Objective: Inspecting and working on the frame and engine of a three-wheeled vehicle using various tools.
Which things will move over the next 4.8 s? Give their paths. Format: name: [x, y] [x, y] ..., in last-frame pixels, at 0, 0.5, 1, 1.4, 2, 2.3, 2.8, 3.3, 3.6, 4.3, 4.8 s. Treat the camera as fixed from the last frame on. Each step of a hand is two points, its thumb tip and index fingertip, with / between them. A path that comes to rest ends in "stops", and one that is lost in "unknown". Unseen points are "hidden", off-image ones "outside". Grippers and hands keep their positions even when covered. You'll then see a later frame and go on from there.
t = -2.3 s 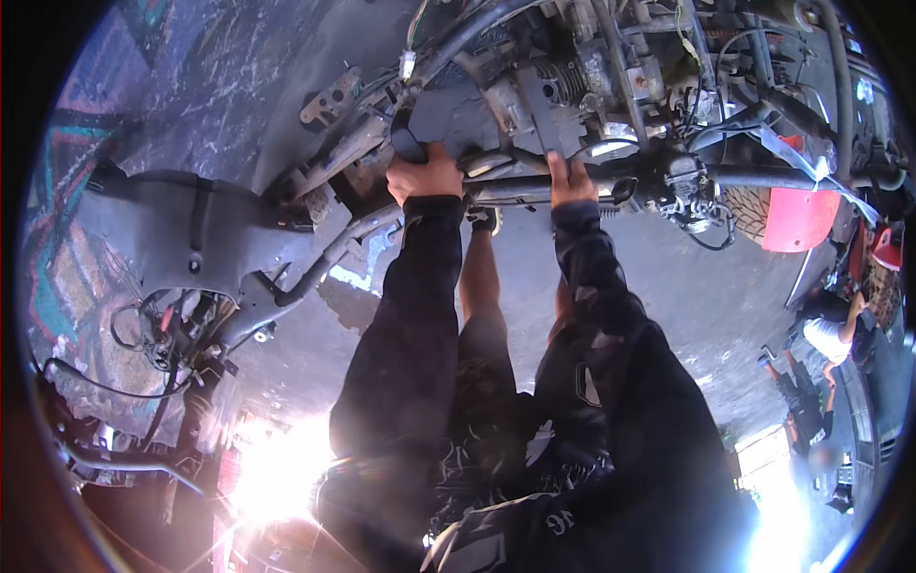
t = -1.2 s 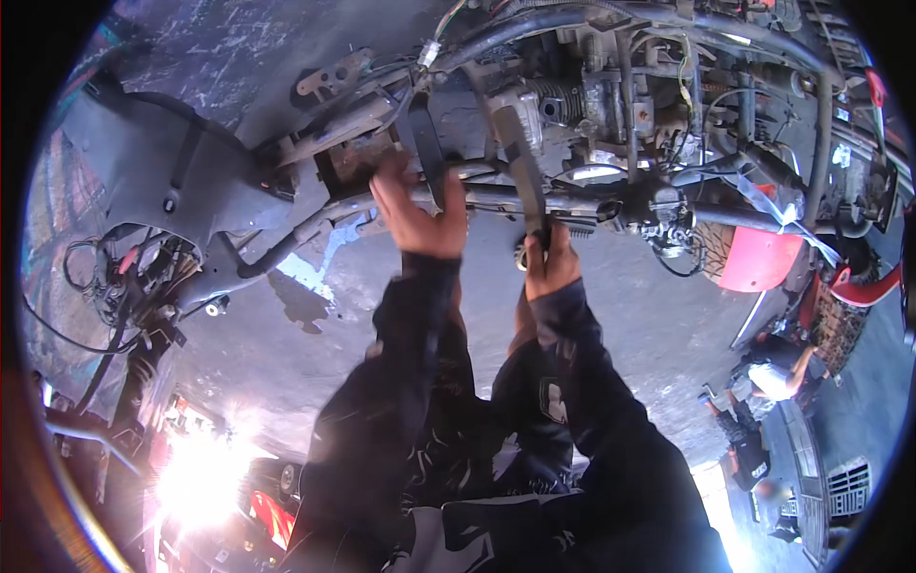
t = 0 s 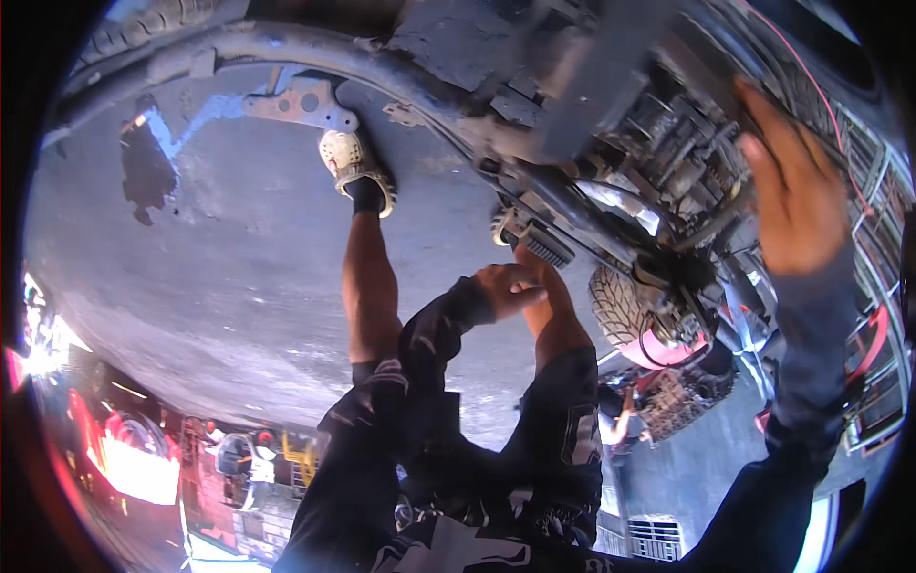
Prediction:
wire brush: [711, 79] [634, 98] [622, 52] [612, 44] [589, 34] [580, 47] [578, 33] [565, 50] [569, 52] [632, 74] [648, 88]
left hand: [545, 296]/[541, 289] [525, 292]/[516, 283] [547, 282]/[534, 273] [535, 279]/[528, 265] [523, 273]/[519, 266] [533, 266]/[529, 258] [512, 274]/[512, 261] [516, 271]/[515, 249] [530, 269]/[532, 244] [530, 278]/[525, 259] [526, 277]/[526, 253]
right hand: [762, 144]/[749, 93] [684, 142]/[660, 88] [653, 83]/[645, 52] [656, 69]/[654, 48] [637, 69]/[633, 38] [639, 75]/[619, 40] [605, 46]/[602, 23] [599, 50]/[598, 30] [602, 51]/[593, 33] [693, 106]/[671, 75] [706, 123]/[681, 84]

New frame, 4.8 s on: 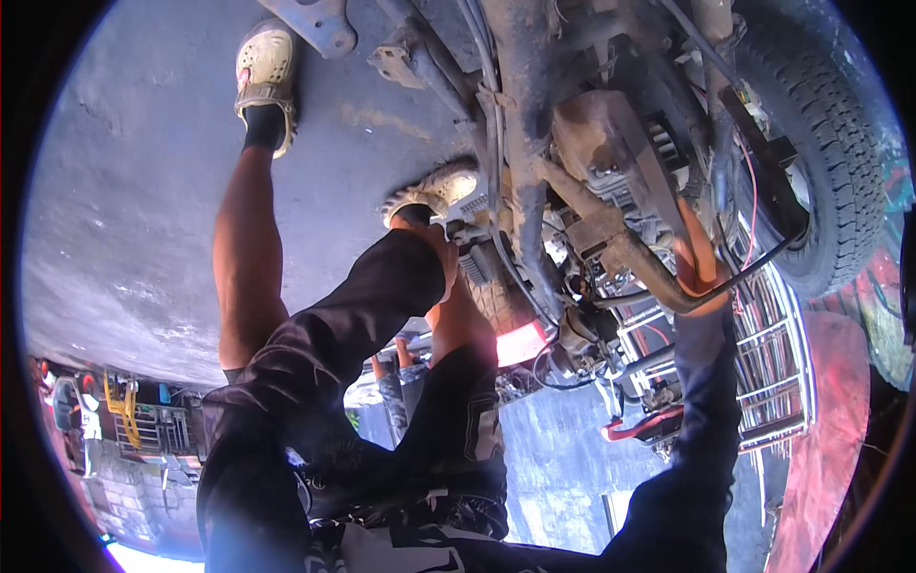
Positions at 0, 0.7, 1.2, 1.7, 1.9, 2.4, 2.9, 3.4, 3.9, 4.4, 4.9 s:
wire brush: [655, 179] [591, 111] [572, 143] [596, 112] [618, 134] [581, 96] [581, 118] [623, 111] [596, 147] [665, 151] [588, 134]
left hand: [440, 281]/[439, 251] [442, 277]/[437, 253] [446, 274]/[439, 252] [463, 267]/[448, 250] [450, 266]/[432, 253] [451, 266]/[439, 247] [457, 249]/[440, 237] [441, 257]/[436, 243] [446, 251]/[432, 238] [445, 245]/[433, 235] [452, 240]/[438, 221]
right hand: [685, 233]/[686, 197] [622, 131]/[622, 106] [604, 185]/[594, 143] [621, 147]/[610, 110] [640, 169]/[626, 128] [617, 130]/[610, 97] [615, 149]/[602, 118] [658, 140]/[642, 93] [670, 182]/[657, 147] [703, 190]/[689, 151] [638, 159]/[625, 122]

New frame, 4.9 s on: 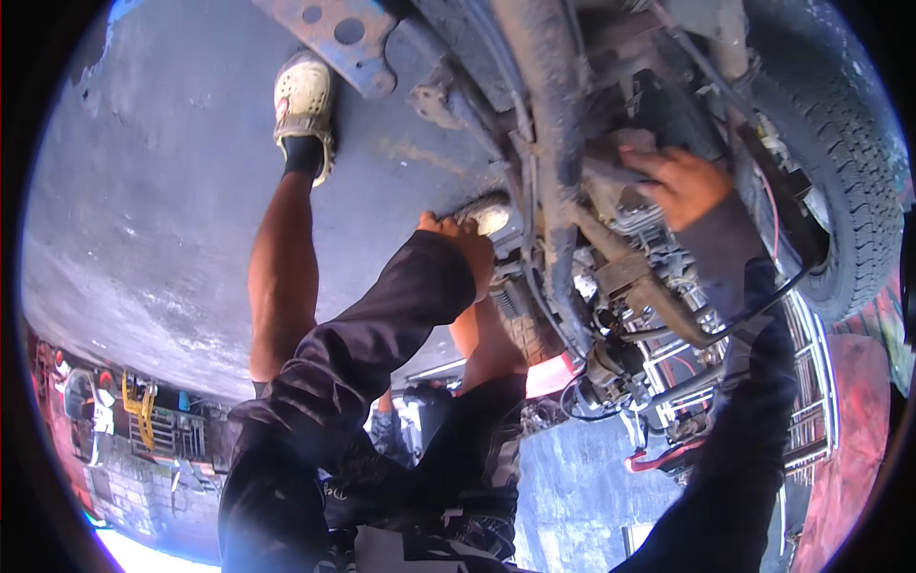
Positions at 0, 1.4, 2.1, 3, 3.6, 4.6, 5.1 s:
wire brush: [613, 170] [628, 248] [579, 235] [586, 161] [574, 127] [576, 202] [573, 169]
left hand: [479, 275]/[465, 255] [475, 288]/[459, 270] [407, 272]/[401, 251] [426, 264]/[432, 242] [436, 264]/[442, 238] [438, 256]/[447, 224] [448, 259]/[456, 230]
right hand: [661, 195]/[649, 158] [597, 337]/[624, 314] [563, 296]/[592, 268] [569, 218]/[584, 218] [570, 191]/[580, 210] [562, 251]/[586, 242] [583, 254]/[596, 241]

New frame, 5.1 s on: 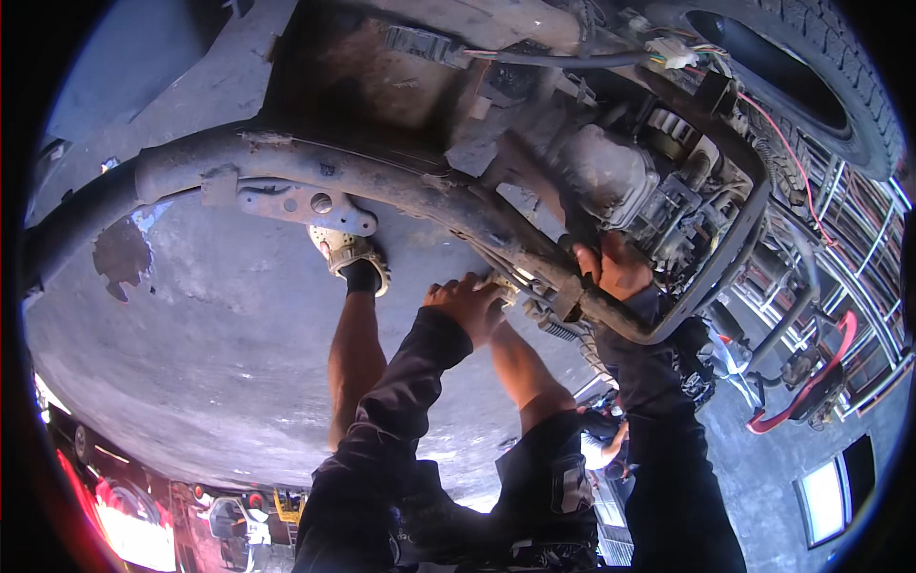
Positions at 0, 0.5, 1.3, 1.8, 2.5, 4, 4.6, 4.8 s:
wire brush: [555, 198] [607, 152] [606, 168] [617, 161] [574, 125] [568, 194] [664, 226] [588, 173]
left hand: [498, 315]/[496, 290] [499, 317]/[498, 289] [484, 323]/[484, 285] [490, 324]/[486, 289] [508, 320]/[510, 285] [492, 334]/[496, 302] [503, 332]/[506, 299] [499, 325]/[502, 292]
right hand: [598, 265]/[607, 247] [642, 163]/[661, 156] [633, 184]/[636, 164] [655, 172]/[653, 153] [599, 130]/[616, 116] [611, 192]/[606, 168] [710, 231]/[701, 204] [652, 182]/[643, 157]

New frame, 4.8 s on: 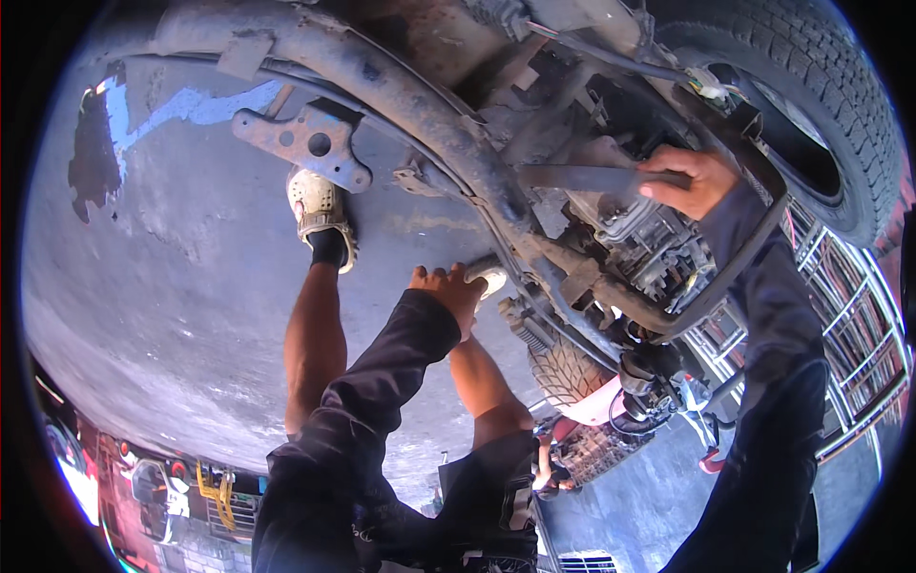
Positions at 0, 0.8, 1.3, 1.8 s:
wire brush: [601, 179] [620, 195] [741, 299] [729, 370]
left hand: [472, 322]/[480, 288] [468, 325]/[473, 290] [424, 348]/[421, 329] [426, 381]/[422, 361]
right hand: [663, 199]/[657, 175] [686, 201]/[681, 178] [769, 351]/[774, 339] [693, 418]/[683, 400]

